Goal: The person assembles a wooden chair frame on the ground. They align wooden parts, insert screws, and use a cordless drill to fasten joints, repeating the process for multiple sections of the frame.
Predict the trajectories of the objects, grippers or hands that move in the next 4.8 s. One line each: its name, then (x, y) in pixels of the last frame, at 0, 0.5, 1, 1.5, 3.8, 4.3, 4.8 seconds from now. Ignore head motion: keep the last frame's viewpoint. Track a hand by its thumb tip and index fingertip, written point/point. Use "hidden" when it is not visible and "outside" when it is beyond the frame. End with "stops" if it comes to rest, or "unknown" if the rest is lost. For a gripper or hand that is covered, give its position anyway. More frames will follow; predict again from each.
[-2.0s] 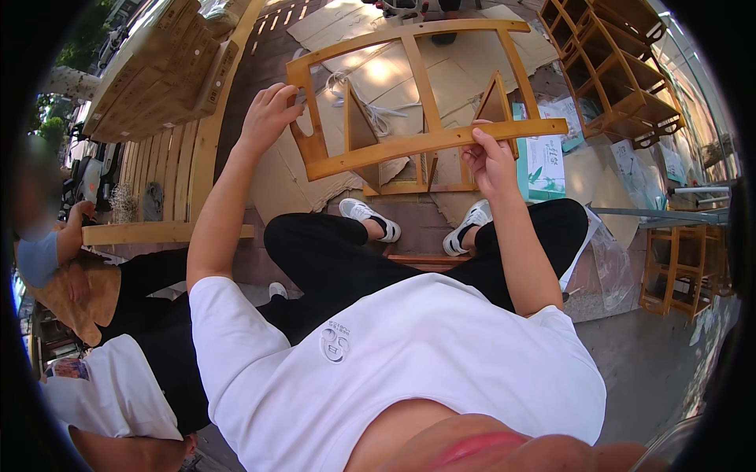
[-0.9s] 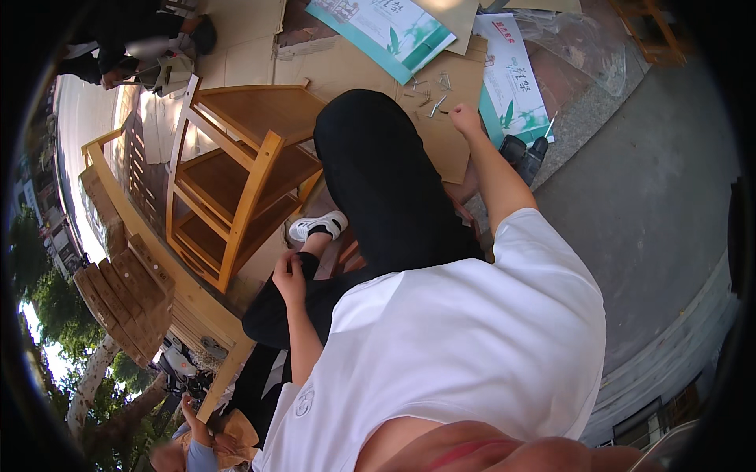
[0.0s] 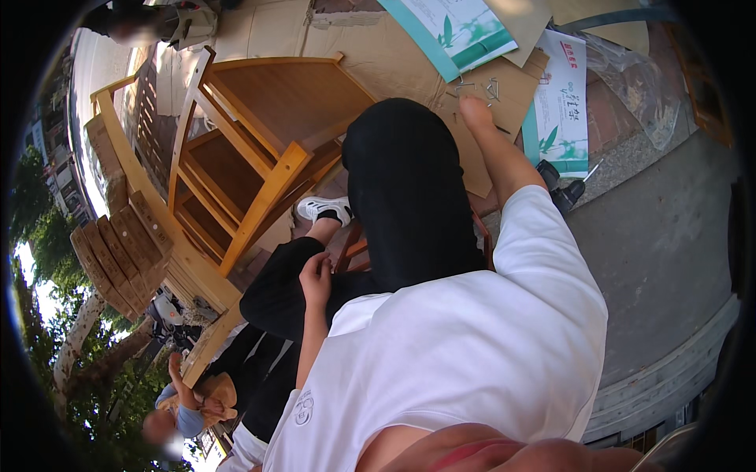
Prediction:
handful of metal screws: (470, 99) (474, 100) (476, 111) (456, 102) (155, 274) (238, 293) (197, 248)
left hand: (326, 260)/(327, 256) (329, 258)/(329, 252) (338, 258)/(338, 251) (340, 260)/(340, 253) outside (230, 262)/(231, 261) (185, 246)/(186, 243)
right hand: (464, 104)/(465, 103) (471, 100)/(472, 99) (476, 98)/(472, 102) (452, 99)/(451, 102) (148, 280)/(156, 281) (228, 311)/(219, 314) (156, 206)/(154, 199)

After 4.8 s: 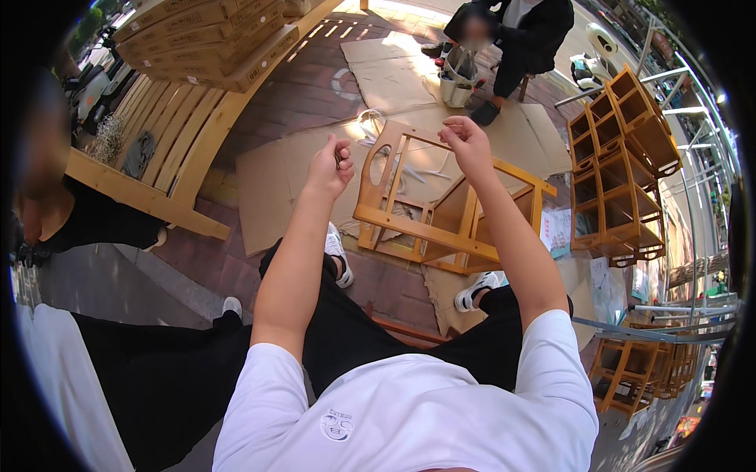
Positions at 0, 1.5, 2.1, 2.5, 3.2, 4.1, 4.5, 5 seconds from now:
wooden rack frame with handle cutout: (461, 206) (443, 197) (458, 201) (460, 201) (462, 204) (457, 216) stops
handful of metal screws: (341, 158) hidden hidden hidden hidden (368, 210) (389, 260) hidden
left hand: (336, 138)/(348, 143) (379, 152)/(375, 164) (379, 152)/(377, 163) (380, 155)/(377, 166) (380, 161)/(373, 169) (344, 181)/(375, 181) (370, 236)/(401, 228) (359, 214)/(363, 226)
right hand: (443, 128)/(442, 122) (422, 135)/(417, 114) (413, 121)/(417, 114) (411, 123)/(423, 121) (410, 131)/(417, 126) (395, 202)/(396, 197) (398, 269)/(391, 254) (412, 225)/(405, 220)

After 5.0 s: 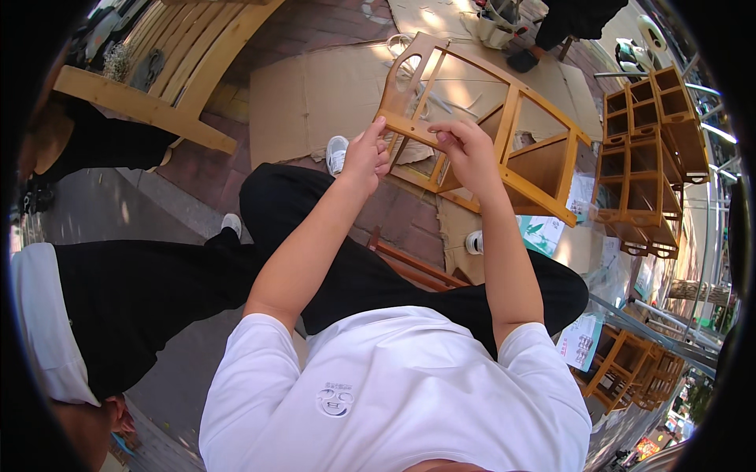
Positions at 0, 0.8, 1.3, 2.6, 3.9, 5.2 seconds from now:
handful of metal screws: hidden hidden hidden (391, 215) (462, 207) hidden
left hand: (380, 120)/(384, 134) (393, 118)/(401, 128) (390, 116)/(395, 128) (394, 209)/(397, 197) (474, 188)/(477, 188) (489, 180)/(485, 164)
right hand: (440, 136)/(433, 129) (418, 129)/(415, 125) (414, 130)/(416, 125) (482, 72)/(488, 67) (519, 176)/(522, 169) (508, 186)/(507, 170)

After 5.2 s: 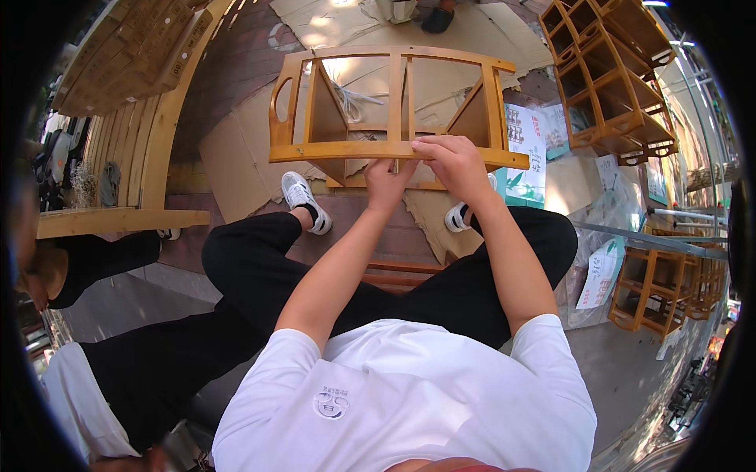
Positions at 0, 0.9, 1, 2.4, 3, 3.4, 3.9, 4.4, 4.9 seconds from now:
wooden rack frame with handle cutout: (397, 109) (391, 110) (392, 111) (394, 109) (394, 109) (394, 118) (401, 117) (404, 119) (409, 119)
left hand: (416, 160)/(405, 147) (416, 158)/(408, 149) (417, 158)/(408, 152) (408, 180)/(421, 165) (391, 53)/(387, 49) (406, 66)/(402, 56) (410, 70)/(406, 61) stops
right hand: (431, 160)/(417, 145) (425, 161)/(415, 146) (425, 161)/(414, 147) (421, 205)/(420, 191) (434, 43)/(431, 40) (411, 54)/(411, 50) (417, 55)/(412, 50) (411, 53)/(420, 55) (410, 57)/(420, 55)

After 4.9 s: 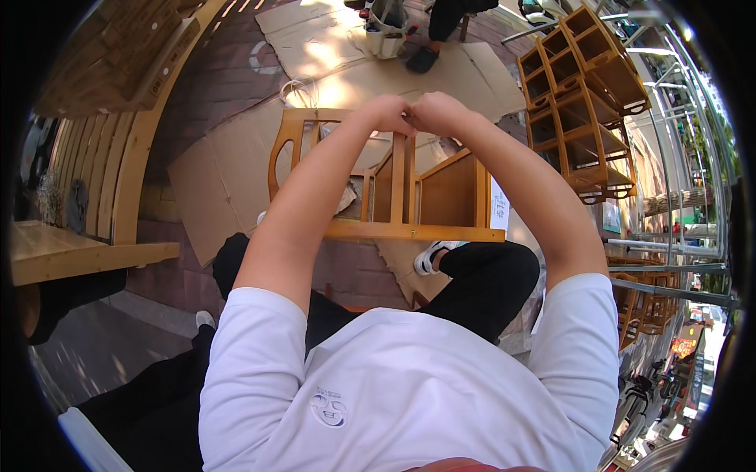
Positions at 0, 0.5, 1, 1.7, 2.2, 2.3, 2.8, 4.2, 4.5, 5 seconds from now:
wooden rack frame with handle cutout: (397, 179) (394, 180) (394, 180) (389, 178) (396, 175) (396, 174) (400, 175) (422, 183) (402, 177) (392, 179)
handful of metal screws: hidden (408, 171) (463, 268) hidden hidden hidden hidden hidden hidden hidden
left hand: (412, 135)/(407, 120) (409, 153)/(418, 140) (467, 246)/(476, 239) (470, 239)/(478, 222) (469, 243)/(478, 227) (468, 243)/(478, 228) (471, 242)/(475, 233) (483, 188)/(493, 187) (481, 128)/(479, 119) (476, 130)/(480, 135)
right hand: (411, 123)/(419, 120) (439, 176)/(442, 165) (486, 265)/(489, 256) (508, 238)/(509, 230) (500, 240)/(502, 232) (498, 240)/(500, 233) (494, 243)/(497, 241) (495, 213)/(499, 202) (509, 141)/(511, 135) (493, 137)/(495, 131)

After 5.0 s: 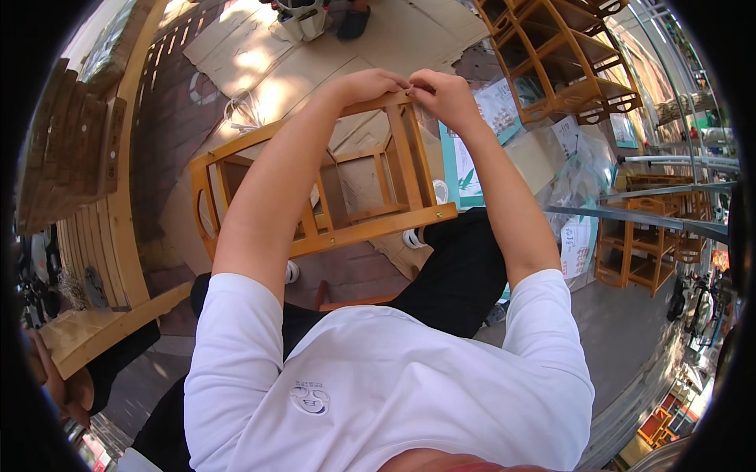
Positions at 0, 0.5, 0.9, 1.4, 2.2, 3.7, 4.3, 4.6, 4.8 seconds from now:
black cordless drill: (502, 310) (502, 310) (502, 310) (502, 310) (502, 310) (539, 257) (530, 242) (493, 227) (519, 233)
left hand: (397, 87)/(408, 90) (398, 87)/(406, 90) (398, 86)/(406, 89) (399, 85)/(404, 90) (402, 85)/(395, 80) (444, 219)/(441, 211) (447, 224)/(441, 218) (441, 223)/(439, 213) (427, 227)/(426, 199)
right hand: (412, 90)/(413, 82) (416, 93)/(411, 89) (414, 89)/(414, 88) (412, 90)/(410, 88) (502, 352)/(500, 351) (533, 275)/(539, 268) (534, 263)/(533, 243) (528, 233)/(507, 211) (532, 267)/(526, 248)

